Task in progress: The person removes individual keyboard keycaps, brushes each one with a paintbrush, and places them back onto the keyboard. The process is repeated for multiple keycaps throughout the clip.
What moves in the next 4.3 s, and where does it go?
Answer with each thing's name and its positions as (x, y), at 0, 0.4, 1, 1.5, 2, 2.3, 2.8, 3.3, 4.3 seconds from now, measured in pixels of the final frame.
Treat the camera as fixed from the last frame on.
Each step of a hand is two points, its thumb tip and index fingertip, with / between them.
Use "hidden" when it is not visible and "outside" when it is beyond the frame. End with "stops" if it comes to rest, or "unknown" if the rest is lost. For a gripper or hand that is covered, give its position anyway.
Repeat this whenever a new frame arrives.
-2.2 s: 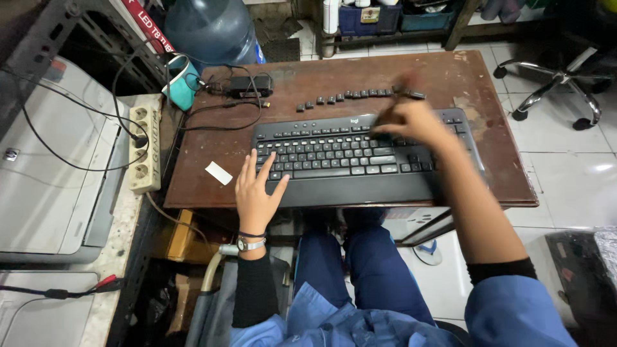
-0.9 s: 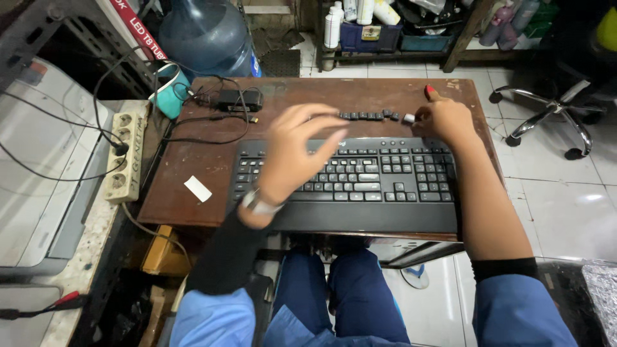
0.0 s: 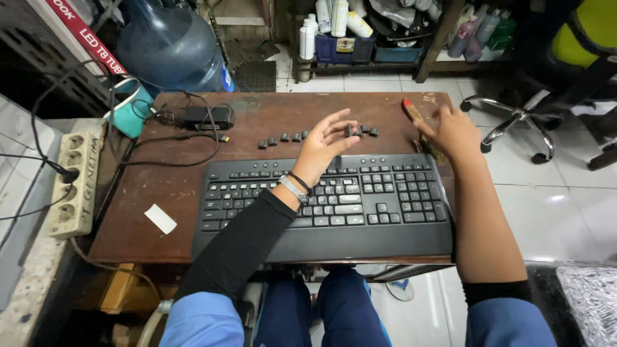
wooden paintbrush with red tip: (421, 126) (441, 93) (428, 112) (430, 114) (434, 102) (436, 106) (375, 141) (386, 139) (385, 139)
wide black keycap: (349, 130) (348, 133) (341, 142) (325, 144) (340, 125) (347, 135) (340, 130) (334, 125) (333, 126)
left hand: (357, 140)/(346, 109) (356, 144)/(355, 120) (351, 153)/(347, 130) (336, 152)/(328, 130) (347, 134)/(344, 115) (355, 147)/(350, 122) (338, 143)/(335, 110) (334, 137)/(324, 95) (336, 141)/(331, 96)
right hand: (413, 123)/(436, 118) (423, 107)/(449, 101) (412, 117)/(434, 105) (404, 123)/(416, 110) (406, 109)/(420, 104) (400, 110)/(415, 105) (351, 138)/(349, 125) (360, 141)/(350, 134) (354, 143)/(348, 135)

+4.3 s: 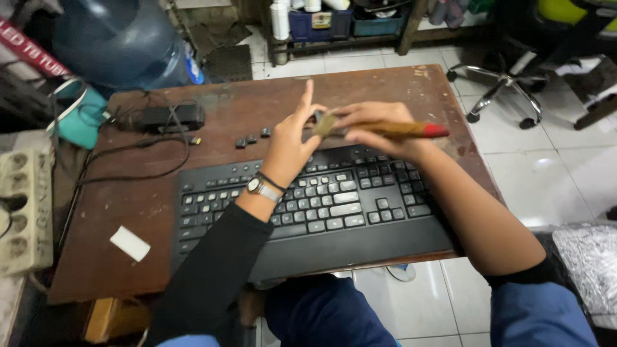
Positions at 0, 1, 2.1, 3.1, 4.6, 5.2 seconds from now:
wooden paintbrush with red tip: (379, 127) (373, 132) (382, 119) (356, 154) (348, 162) (345, 165)
wide black keycap: (317, 117) (301, 123) (316, 125) hidden hidden hidden
left hand: (322, 134)/(310, 81) (307, 126)/(286, 75) (318, 131)/(308, 80) (345, 174)/(330, 119) (334, 178)/(322, 172) (330, 179)/(319, 173)
right hand: (345, 136)/(336, 127) (340, 129)/(334, 115) (353, 114)/(353, 105) (348, 175)/(359, 161) (343, 181)/(345, 167) (351, 177)/(355, 170)

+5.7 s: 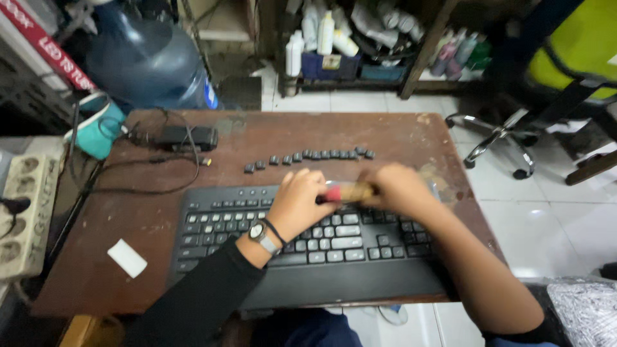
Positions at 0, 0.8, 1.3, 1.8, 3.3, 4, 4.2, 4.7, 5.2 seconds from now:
wooden paintbrush with red tip: (355, 193) (388, 143) (388, 185) (389, 188) (382, 191) (388, 175) (382, 177) (389, 174) (376, 194)
small square black keycap: (369, 154) (316, 179) (345, 169) hidden hidden hidden hidden hidden hidden
left hand: (336, 206)/(325, 200) (331, 179)/(333, 170) (343, 176)/(344, 154) (335, 170)/(340, 158) (318, 168)/(328, 147) (322, 166)/(327, 149) (321, 165)/(325, 148) (324, 165)/(326, 152) (319, 168)/(329, 153)
right hand: (364, 203)/(368, 192) (382, 150)/(381, 134) (358, 172)/(353, 157) (350, 188)/(350, 167) (347, 184)/(335, 168) (358, 168)/(353, 155) (354, 168)/(348, 158) (353, 168)/(351, 158) (338, 188)/(328, 174)

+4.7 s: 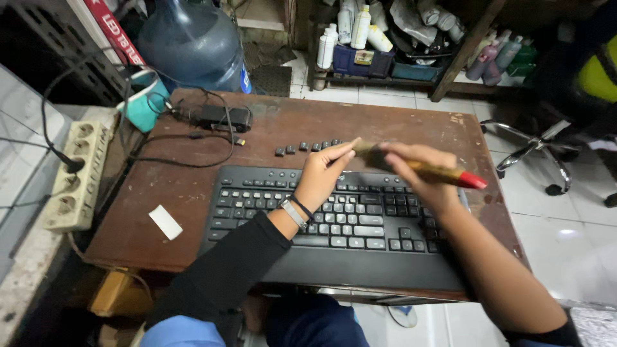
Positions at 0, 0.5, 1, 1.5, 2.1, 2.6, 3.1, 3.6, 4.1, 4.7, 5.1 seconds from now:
wooden paintbrush with red tip: (419, 167) (404, 184) (438, 153) (428, 164) (418, 166) (452, 165) (400, 185) (401, 184) (384, 182) (361, 193) (361, 186)
small square black keycap: hidden hidden (347, 137) (354, 144) (351, 148) (357, 142) (366, 151) (372, 165) hidden hidden hidden
left hand: (355, 153)/(358, 140) (349, 155)/(361, 142) (342, 140)/(351, 123) (358, 152)/(357, 131) (353, 152)/(354, 122) (361, 153)/(358, 131) (359, 155)/(368, 138) (367, 168)/(375, 154) (337, 163)/(344, 150) (351, 195)/(349, 189) (350, 199)/(342, 189)
right hand: (384, 158)/(383, 147) (367, 175)/(359, 160) (412, 143)/(420, 120) (398, 153)/(399, 135) (390, 157)/(392, 138) (443, 132)/(430, 118) (377, 165)/(378, 152) (375, 169)/(378, 159) (377, 192)/(372, 169) (366, 207)/(362, 190) (363, 201)/(364, 190)

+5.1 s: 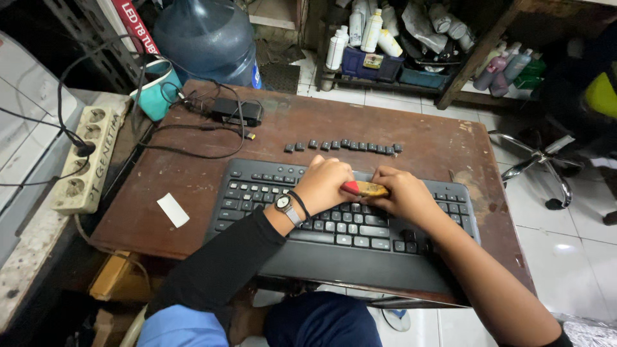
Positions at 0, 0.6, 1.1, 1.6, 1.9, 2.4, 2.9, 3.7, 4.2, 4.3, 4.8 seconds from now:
wooden paintbrush with red tip: (369, 189) (358, 186) (400, 146) (415, 145) (401, 191) (482, 179) (449, 173) (451, 160) (452, 161) (455, 159) (504, 147)
small square black keycap: (397, 147) (397, 147) (370, 159) (345, 170) (376, 171) (373, 159) (370, 156) (366, 152) (369, 152) stops
left hand: (358, 201)/(351, 191) (352, 199)/(348, 188) (346, 191)/(358, 199) (361, 173)/(367, 162) (378, 175)/(384, 161) (373, 162)/(380, 147) (367, 158)/(370, 144) (368, 162)/(370, 142) (371, 168)/(374, 149) (370, 168)/(373, 149) (373, 162)/(378, 143)
right hand: (371, 204)/(372, 193) (366, 201)/(371, 191) (402, 162)/(400, 140) (403, 153)/(412, 135) (373, 179)/(372, 162) (506, 188)/(446, 124) (397, 170)/(399, 147) (400, 159)/(397, 145) (397, 165)/(394, 151) (396, 166)/(394, 152) (469, 121)/(474, 98)

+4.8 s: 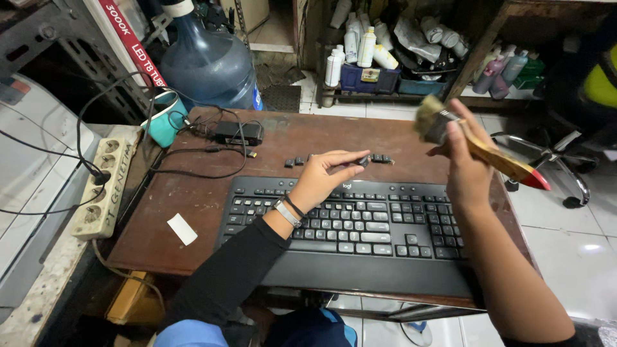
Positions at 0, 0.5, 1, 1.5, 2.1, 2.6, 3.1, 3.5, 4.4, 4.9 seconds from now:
wooden paintbrush with red tip: (479, 147) (420, 181) (411, 177) (412, 176) (429, 174) (469, 127) (430, 169) stops
small square black keycap: (363, 161) (355, 170) hidden hidden hidden (355, 162) (356, 170) (364, 183) (369, 176) (370, 185)
left hand: (364, 171)/(367, 152) (359, 175)/(358, 163) (354, 175)/(360, 134) (348, 173)/(361, 138) (349, 172)/(365, 151) (357, 169)/(361, 152) (355, 166)/(354, 167) (362, 178)/(360, 183) (359, 183)/(364, 175) (365, 181)/(370, 182)
right hand: (450, 124)/(453, 104) (374, 178)/(375, 159) (371, 180)/(367, 162) (373, 183)/(366, 167) (378, 184)/(368, 169) (459, 131)/(456, 111) (390, 166)/(391, 146) (367, 190)/(364, 174) (371, 182)/(375, 172) (365, 195)/(374, 182)

